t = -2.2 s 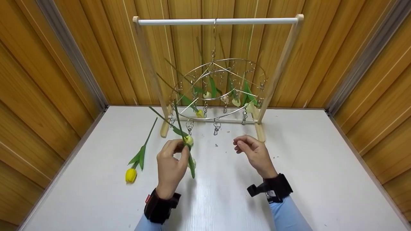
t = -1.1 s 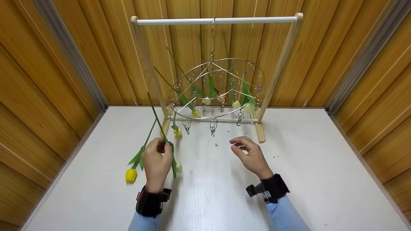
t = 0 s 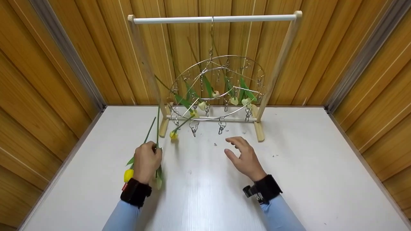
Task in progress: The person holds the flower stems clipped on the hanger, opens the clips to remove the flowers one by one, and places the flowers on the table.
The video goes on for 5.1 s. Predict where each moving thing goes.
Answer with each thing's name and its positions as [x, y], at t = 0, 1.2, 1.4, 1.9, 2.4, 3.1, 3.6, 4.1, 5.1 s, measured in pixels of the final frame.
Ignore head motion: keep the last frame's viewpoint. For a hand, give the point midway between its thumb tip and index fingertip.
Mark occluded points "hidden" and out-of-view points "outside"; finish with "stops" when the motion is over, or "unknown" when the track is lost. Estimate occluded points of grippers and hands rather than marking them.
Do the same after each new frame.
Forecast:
left hand: [161, 151] [155, 148] [156, 149] [155, 149] [157, 149] [157, 151] [167, 141] [179, 130] [187, 135]

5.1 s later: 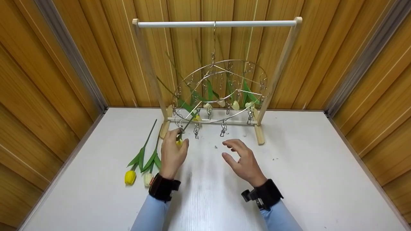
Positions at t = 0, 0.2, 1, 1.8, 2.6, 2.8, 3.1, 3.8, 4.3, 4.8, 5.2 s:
pale yellow tulip: [186, 128] [188, 130] [202, 141] [209, 145] stops
left hand: [188, 137] [190, 139] [206, 145] [213, 152] [217, 153] stops
right hand: [226, 151] [226, 151] [228, 148] [229, 145] [218, 135] [217, 135] [217, 138] [222, 138] [225, 137] stops

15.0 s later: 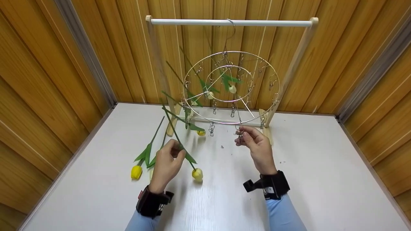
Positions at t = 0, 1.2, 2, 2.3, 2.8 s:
pale yellow tulip: [180, 144] [171, 142] [178, 153] [179, 154] [179, 156]
left hand: [187, 152] [177, 150] [181, 153] stops
right hand: [244, 133] [242, 141] [239, 143] stops

